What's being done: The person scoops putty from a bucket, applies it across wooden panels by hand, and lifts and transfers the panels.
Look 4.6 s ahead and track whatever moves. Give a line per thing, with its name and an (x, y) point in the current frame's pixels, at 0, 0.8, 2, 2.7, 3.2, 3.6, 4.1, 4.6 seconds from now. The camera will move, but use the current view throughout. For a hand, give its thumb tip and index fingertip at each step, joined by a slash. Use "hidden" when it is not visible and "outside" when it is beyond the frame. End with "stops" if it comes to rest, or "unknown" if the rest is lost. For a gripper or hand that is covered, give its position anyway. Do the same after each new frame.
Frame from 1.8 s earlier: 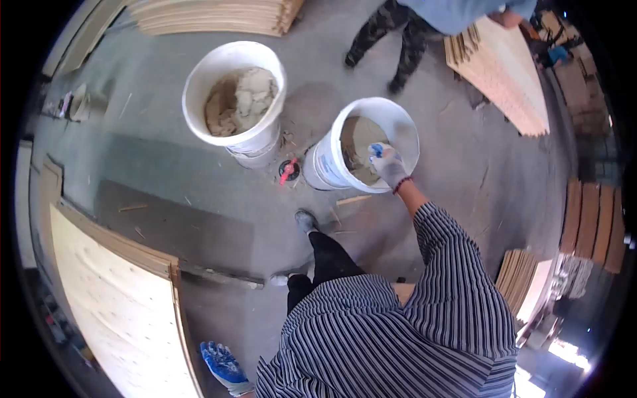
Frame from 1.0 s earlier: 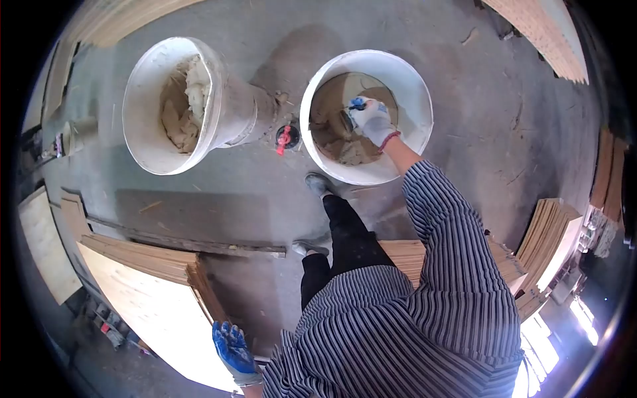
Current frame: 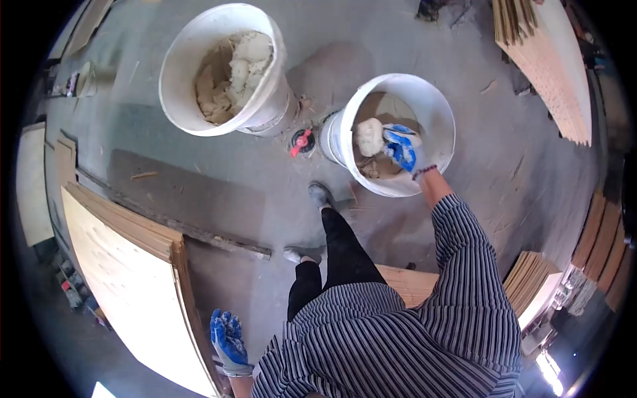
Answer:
hand putty scraper: (388, 137) (158, 282) (112, 240) (162, 285) (129, 256) (159, 289) (139, 287) (149, 285)
lump of pale putty: (369, 137) (154, 280) (119, 244) (166, 288) (140, 262) (161, 291) (142, 289) (151, 286)
left hand: (217, 323)/(218, 311) (205, 342)/(202, 339) (170, 319)/(167, 323) (171, 317)/(169, 322) (171, 318)/(168, 322) (171, 318)/(168, 323) (175, 329)/(170, 332) (173, 328)/(169, 332)
right hand: (392, 132)/(386, 126) (149, 279)/(146, 274) (115, 243)/(114, 240) (164, 285)/(162, 285) (129, 258)/(129, 254) (159, 288)/(158, 289) (136, 286)/(133, 283) (149, 285)/(147, 283)

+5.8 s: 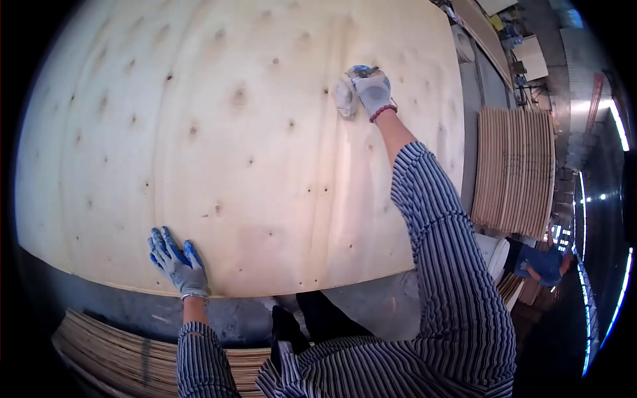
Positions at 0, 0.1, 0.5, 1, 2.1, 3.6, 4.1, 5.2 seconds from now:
hand putty scraper: (358, 77) (353, 88) (335, 212) (379, 165) (350, 79) (327, 193) (317, 299) (255, 323)
lump of pale putty: (343, 98) (341, 103) (318, 223) (362, 177) (332, 100) (314, 200) (300, 296) (242, 324)
right hand: (358, 77)/(356, 75) (355, 87)/(352, 85) (329, 217)/(324, 211) (378, 162)/(375, 164) (346, 77)/(347, 82) (327, 199)/(323, 192) (318, 303)/(312, 293) (254, 324)/(249, 316)

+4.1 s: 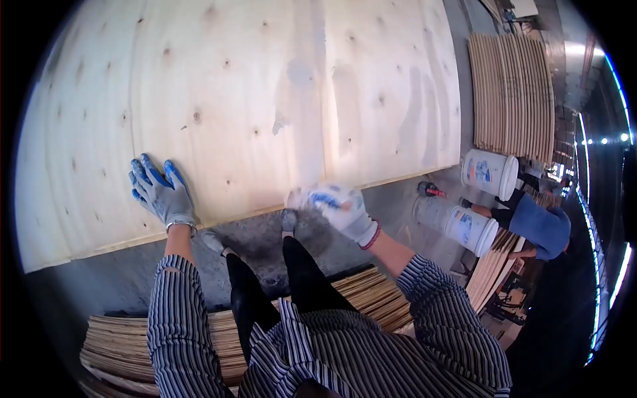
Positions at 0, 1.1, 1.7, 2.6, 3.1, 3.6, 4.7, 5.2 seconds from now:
hand putty scraper: (318, 200) (254, 252) (54, 136) (39, 204) (49, 210) (62, 261) hidden hidden
lump of pale putty: (298, 199) (241, 256) (51, 143) (37, 204) (50, 217) (61, 261) hidden hidden
left hand: (166, 163)/(142, 154) (145, 188)/(127, 171) (41, 232)/(35, 235) (40, 232)/(34, 234) (39, 231)/(33, 233) (40, 231)/(34, 233) (79, 355)/(74, 350) unknown
right hand: (321, 206)/(311, 192) (253, 252)/(247, 245) (51, 138)/(52, 130) (41, 203)/(36, 202) (46, 205)/(47, 198) (65, 261)/(58, 256) unknown

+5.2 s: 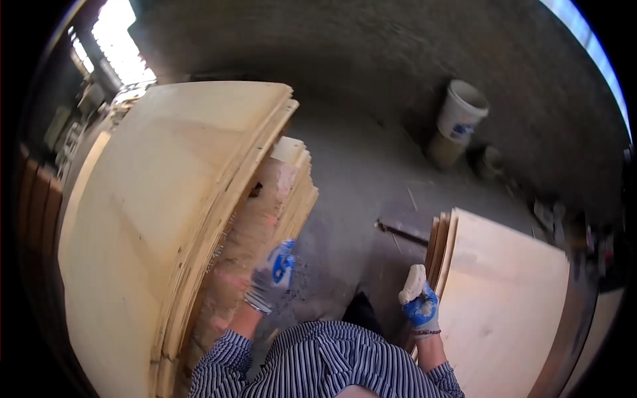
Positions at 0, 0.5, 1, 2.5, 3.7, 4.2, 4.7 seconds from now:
hand putty scraper: (422, 289) (353, 153) (230, 86) (238, 131) (149, 200) (193, 230) (134, 193)
lump of pale putty: (412, 284) (337, 156) (221, 95) (235, 145) (155, 211) (195, 246) (131, 203)
left hand: (288, 262)/(288, 244) (142, 276)/(131, 271) (145, 278)/(135, 276) (145, 286)/(139, 281) (162, 317)/(153, 318) (157, 323)/(150, 323) (151, 353)/(143, 355)
right hand: (412, 283)/(414, 269) (342, 153)/(336, 149) (225, 83)/(223, 88) (238, 131)/(232, 134) (153, 205)/(151, 205) (193, 233)/(189, 237) (128, 193)/(128, 194)

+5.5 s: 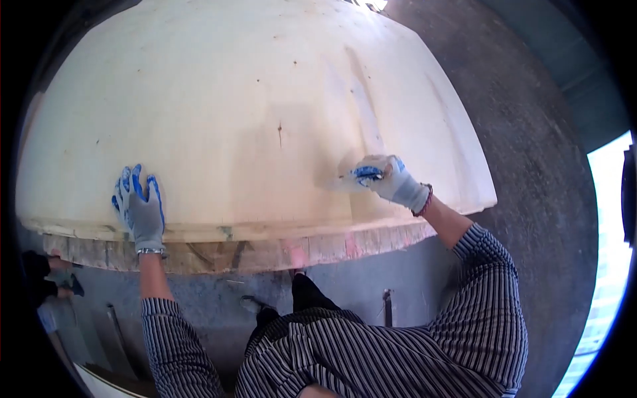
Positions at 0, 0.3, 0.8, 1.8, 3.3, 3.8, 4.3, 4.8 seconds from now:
hand putty scraper: (360, 175) (355, 197) (287, 106) (114, 209) (80, 177) (107, 77) (95, 97) (59, 227)
lump of pale putty: (343, 182) (329, 209) (279, 126) (115, 228) (80, 181) (104, 74) (92, 106) (58, 230)
left hand: (148, 180)/(136, 167) (150, 180)/(139, 168) (104, 261)/(95, 245) (82, 338)/(76, 331) unknown
right hand: (364, 179)/(355, 171) (351, 202)/(344, 191) (288, 110)/(287, 105) (107, 217)/(115, 208) (77, 180)/(81, 164) (107, 69)/(107, 69) (92, 107)/(95, 104) (59, 231)/(58, 223)

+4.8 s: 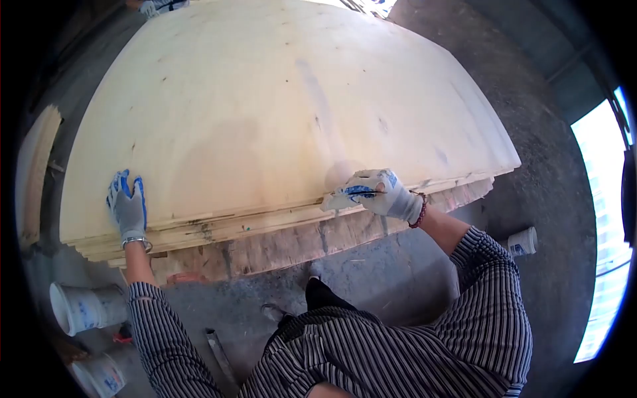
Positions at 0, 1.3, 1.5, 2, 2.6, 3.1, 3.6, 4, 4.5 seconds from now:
hand putty scraper: (356, 193) (233, 138) (225, 130) (184, 176) (114, 127) (80, 214) (32, 167) (86, 132) (35, 183)
lump of pale putty: (336, 201) (219, 150) (223, 144) (178, 188) (113, 140) (84, 228) (34, 173) (87, 152) (36, 192)
left hand: (136, 182)/(125, 173) (97, 254)/(88, 243) (98, 315)/(91, 306) (84, 330)/(82, 324) (70, 327)/(68, 323) (60, 320)/(58, 315) (54, 314)/(52, 307) (56, 322)/(56, 317) (50, 309)/(49, 302)
right hand: (353, 199)/(346, 189) (234, 128)/(226, 130) (223, 128)/(217, 124) (184, 178)/(179, 167) (112, 130)/(112, 134) (79, 210)/(78, 208) unknown

